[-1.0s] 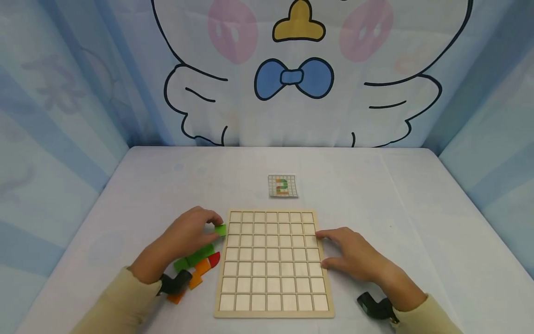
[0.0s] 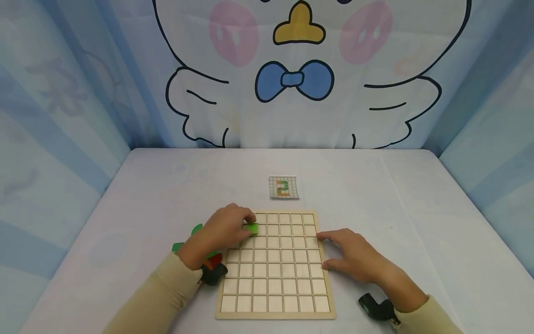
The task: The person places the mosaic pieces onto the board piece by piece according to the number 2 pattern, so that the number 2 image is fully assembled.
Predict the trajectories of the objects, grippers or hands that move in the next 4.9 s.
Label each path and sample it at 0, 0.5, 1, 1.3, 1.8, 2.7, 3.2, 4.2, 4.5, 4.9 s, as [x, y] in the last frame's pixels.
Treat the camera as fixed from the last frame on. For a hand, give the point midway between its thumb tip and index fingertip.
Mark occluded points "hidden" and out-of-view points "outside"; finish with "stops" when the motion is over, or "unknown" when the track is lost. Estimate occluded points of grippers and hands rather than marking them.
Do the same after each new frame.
left hand: [256, 227] [260, 226] [264, 228] [265, 227] [262, 223] [222, 228] [212, 240] [213, 248] [213, 245] [210, 244]

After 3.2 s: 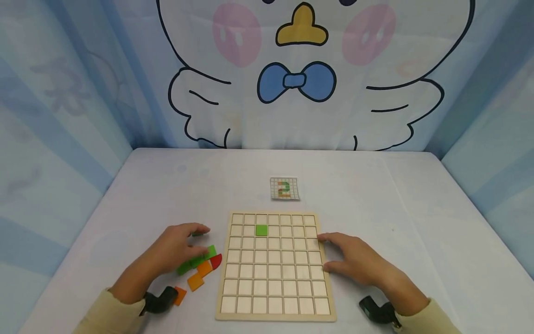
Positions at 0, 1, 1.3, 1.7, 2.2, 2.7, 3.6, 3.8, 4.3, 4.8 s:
light green square tile: [210, 251] [210, 249] [211, 247] [209, 244] [212, 240] [226, 232] [257, 227] [262, 227] [272, 230] [274, 230]
left hand: [213, 240] [214, 249] [213, 246] [211, 244] [213, 240] [226, 233] [257, 226] [263, 226] [273, 227] [276, 227]

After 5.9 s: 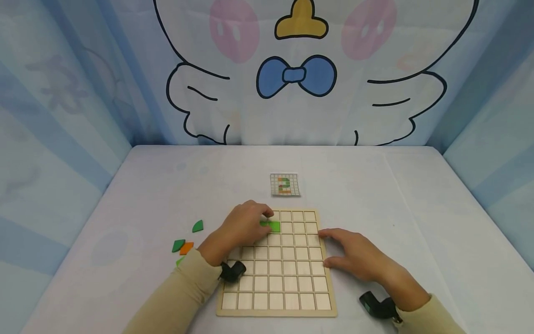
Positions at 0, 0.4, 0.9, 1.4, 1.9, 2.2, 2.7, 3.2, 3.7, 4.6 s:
left hand: [274, 222] [257, 218] [240, 216] [222, 216] [207, 222] stops

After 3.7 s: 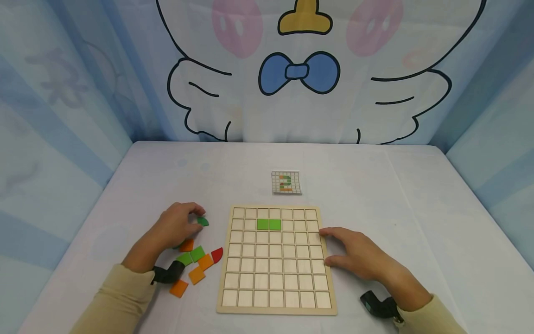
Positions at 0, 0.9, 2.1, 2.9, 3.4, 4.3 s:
dark green quarter-circle tile: [203, 221] [206, 220] [262, 219] [281, 224] [288, 225] [288, 226]
left hand: [206, 220] [208, 219] [265, 217] [285, 221] [289, 221] [290, 225]

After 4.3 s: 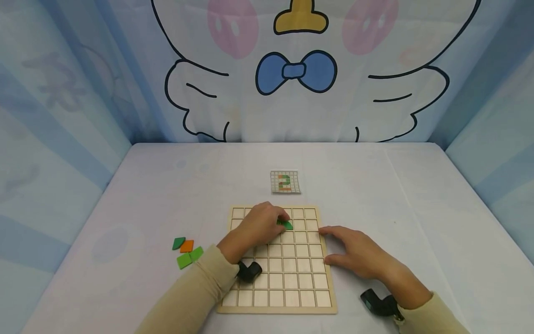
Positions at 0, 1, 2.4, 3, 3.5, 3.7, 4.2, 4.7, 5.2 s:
left hand: [289, 224] [291, 226] [282, 219] [262, 216] [232, 222] [220, 227] [208, 238] [197, 243] [187, 242]

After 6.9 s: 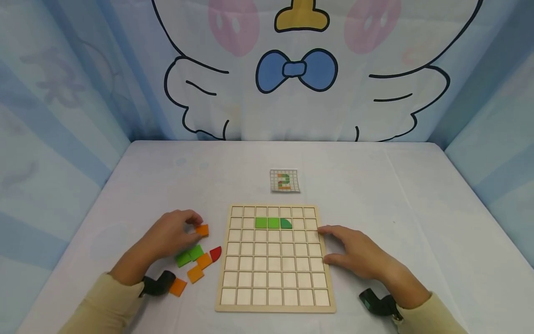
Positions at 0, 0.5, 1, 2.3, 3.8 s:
orange square tile: [202, 230] [227, 225] [251, 224] [282, 235] [287, 235]
left hand: [205, 231] [228, 224] [253, 224] [283, 231] [289, 233]

